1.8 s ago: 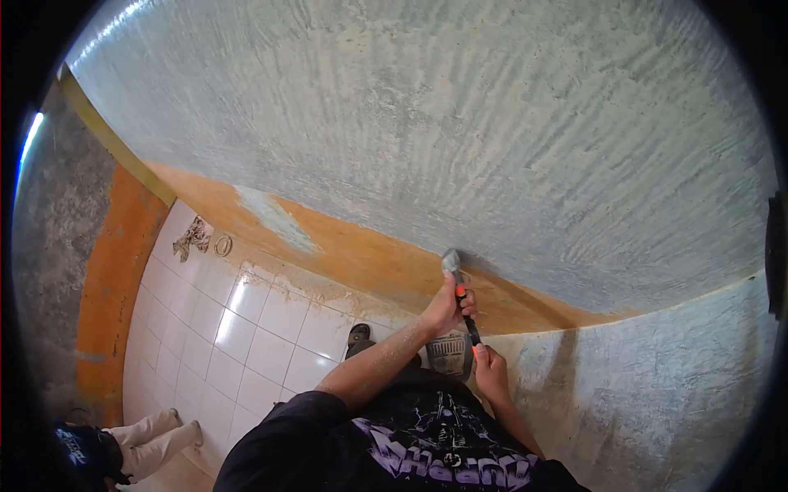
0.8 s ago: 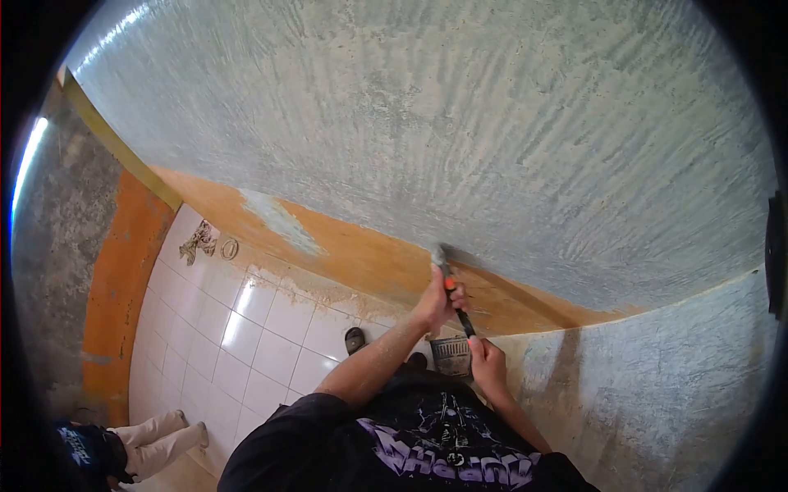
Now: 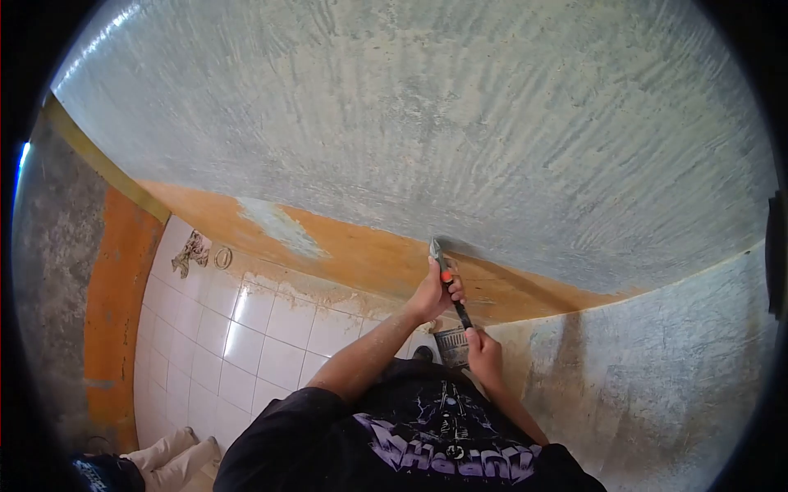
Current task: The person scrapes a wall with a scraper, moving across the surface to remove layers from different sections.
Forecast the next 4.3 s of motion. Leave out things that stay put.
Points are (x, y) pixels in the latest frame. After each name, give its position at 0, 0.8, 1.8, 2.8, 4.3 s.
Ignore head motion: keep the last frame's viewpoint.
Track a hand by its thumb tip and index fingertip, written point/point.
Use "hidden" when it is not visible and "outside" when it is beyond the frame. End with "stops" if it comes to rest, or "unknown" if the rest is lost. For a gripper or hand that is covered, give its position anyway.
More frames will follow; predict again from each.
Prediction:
scraper with black and orange handle: (453, 293) (448, 292) (403, 277) (379, 271) (374, 267)
left hand: (430, 256)/(456, 271) (423, 252)/(448, 272) (382, 240)/(406, 257) (355, 234)/(381, 251) (351, 232)/(377, 245)
right hand: (472, 332)/(472, 345) (459, 331)/(457, 341) (422, 317)/(425, 332) (396, 310)/(401, 323) (397, 308)/(402, 320)

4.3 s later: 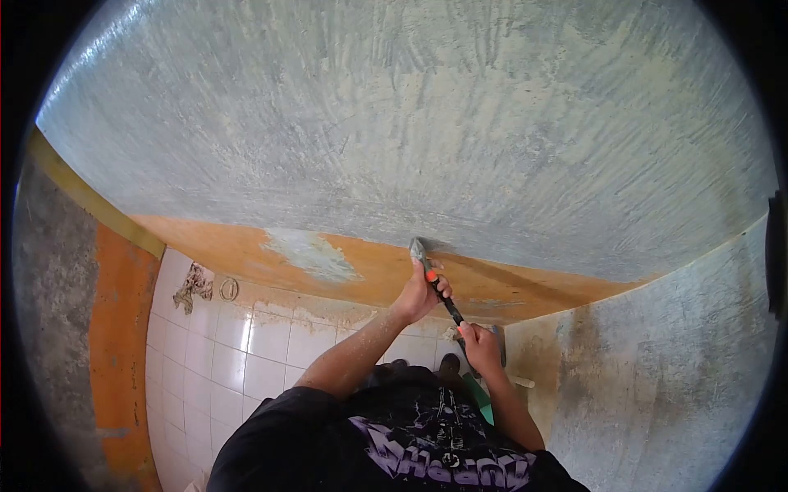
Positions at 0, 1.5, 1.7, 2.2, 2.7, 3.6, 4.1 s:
scraper with black and orange handle: (440, 289) (421, 288) (405, 284) (404, 284) (391, 282) (522, 320) (583, 310)
left hand: (414, 257)/(441, 267) (386, 254)/(420, 264) (374, 252)/(406, 260) (375, 252)/(406, 260) (360, 249)/(392, 256) (522, 297)/(524, 306) (585, 294)/(581, 302)
right hand: (467, 325)/(468, 335) (438, 323)/(443, 338) (430, 320)/(437, 335) (425, 319)/(432, 334) (416, 318)/(423, 333) (538, 359)/(529, 361) (597, 340)/(589, 347)

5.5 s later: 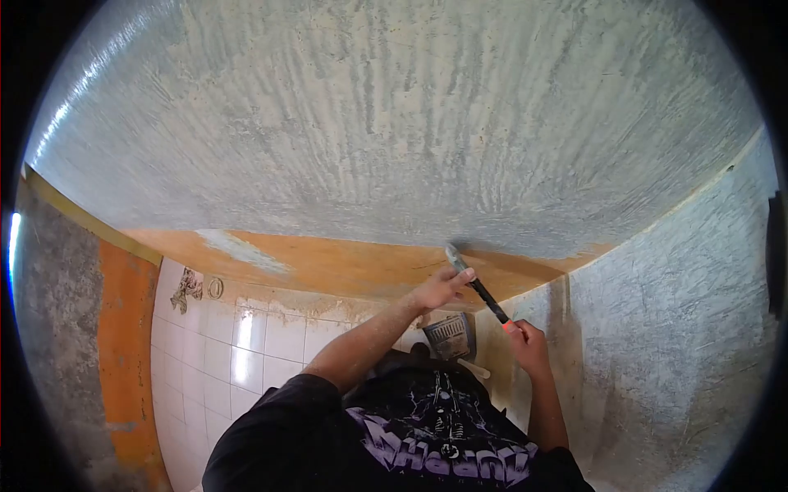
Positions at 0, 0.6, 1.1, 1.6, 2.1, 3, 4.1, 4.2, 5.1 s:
scraper with black and orange handle: (481, 292) (479, 293) (474, 295) (456, 292) (450, 291) stops
left hand: (469, 270)/(474, 279) (471, 273)/(473, 282) (465, 274)/(469, 283) (450, 272)/(456, 280) (446, 269)/(449, 277) (442, 269)/(448, 272) (439, 268)/(441, 280) (433, 268)/(437, 279) (441, 271)/(442, 278)
right hand: (513, 327)/(511, 333) (503, 329)/(501, 336) (498, 334)/(496, 341) (485, 331)/(482, 336) (475, 330)/(473, 336) (479, 323)/(479, 332) (474, 325)/(473, 335) stops

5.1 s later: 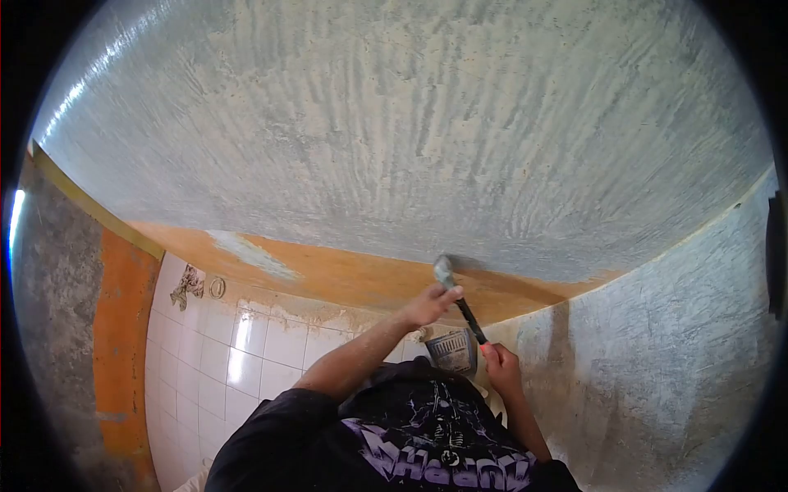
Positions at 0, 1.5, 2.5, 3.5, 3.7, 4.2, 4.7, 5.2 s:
scraper with black and orange handle: (464, 309) (405, 296) (403, 300) (368, 293) (349, 289) (310, 280) (322, 287) (305, 283)
left hand: (460, 290)/(458, 297) (393, 273)/(405, 281) (388, 272)/(403, 279) (352, 264)/(370, 272) (335, 261)/(354, 268) (293, 253)/(313, 260) (304, 260)/(323, 267) (291, 256)/(309, 261)
right hand: (488, 346)/(484, 354) (435, 331)/(436, 336) (426, 338)/(428, 345) (392, 329)/(398, 337) (373, 327)/(381, 333) (331, 313)/(343, 323) (343, 323)/(351, 333) (321, 317)/(332, 328)

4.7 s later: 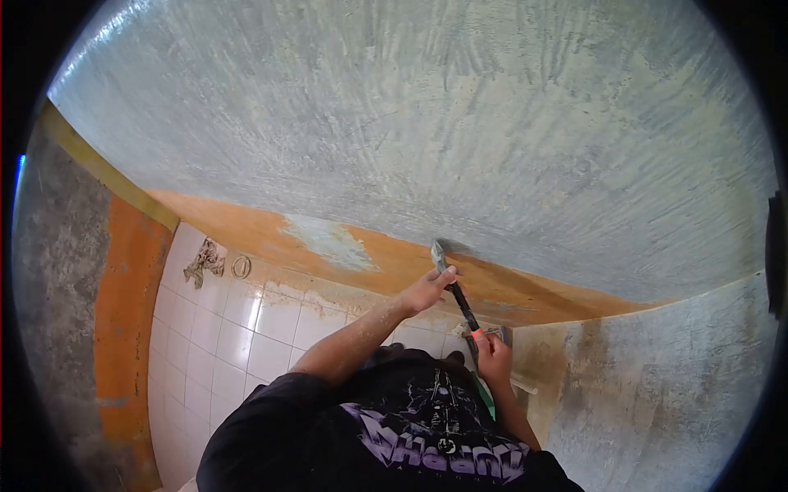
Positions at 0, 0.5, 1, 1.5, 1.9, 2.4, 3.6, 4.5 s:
scraper with black and orange handle: (459, 296) (442, 292) (412, 283) (414, 282) (405, 279) (401, 280) (408, 280) (545, 332)
left hand: (452, 269)/(459, 275) (435, 263)/(444, 268) (401, 252)/(412, 257) (405, 253)/(416, 259) (395, 250)/(408, 255) (392, 247)/(406, 252) (393, 247)/(409, 250) (554, 308)/(556, 317)
right hand: (479, 334)/(479, 342) (459, 329)/(462, 338) (435, 319)/(440, 329) (439, 322)/(440, 332) (429, 320)/(433, 330) (426, 320)/(428, 333) (429, 320)/(433, 330) (544, 371)/(535, 372)

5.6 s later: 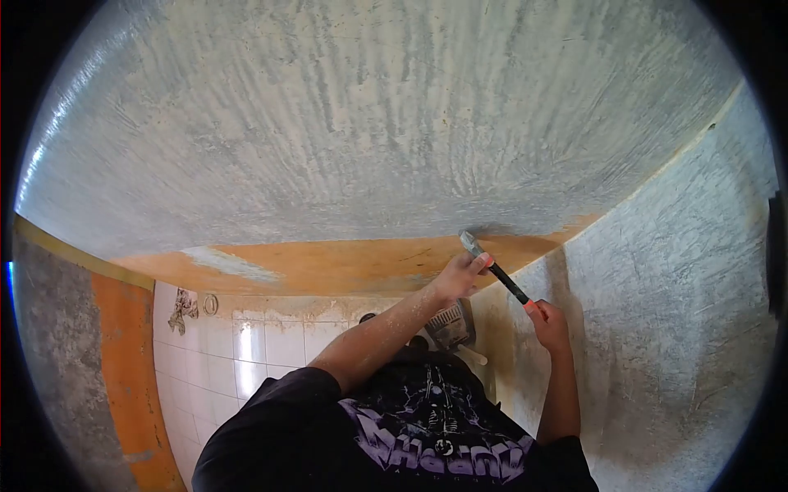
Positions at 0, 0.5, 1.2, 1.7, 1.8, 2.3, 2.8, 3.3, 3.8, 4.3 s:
scraper with black and orange handle: (502, 277) (502, 276) (474, 275) (445, 281) (437, 278) (437, 280) (437, 280) (433, 282) (435, 280) (402, 279)
left hand: (487, 253)/(492, 262) (486, 254)/(489, 262) (456, 256)/(463, 263) (427, 257)/(434, 263) (418, 255)/(427, 262) (420, 257)/(430, 265) (419, 255)/(428, 266) (413, 256)/(426, 265) (417, 256)/(428, 266) (380, 255)/(395, 263)
right hand: (528, 306)/(534, 317) (528, 305)/(534, 318) (502, 307)/(509, 315) (471, 313)/(475, 323) (467, 312)/(472, 321) (467, 315)/(474, 326) (467, 315)/(474, 329) (460, 318)/(468, 329) (464, 316)/(470, 327) (433, 312)/(444, 323)

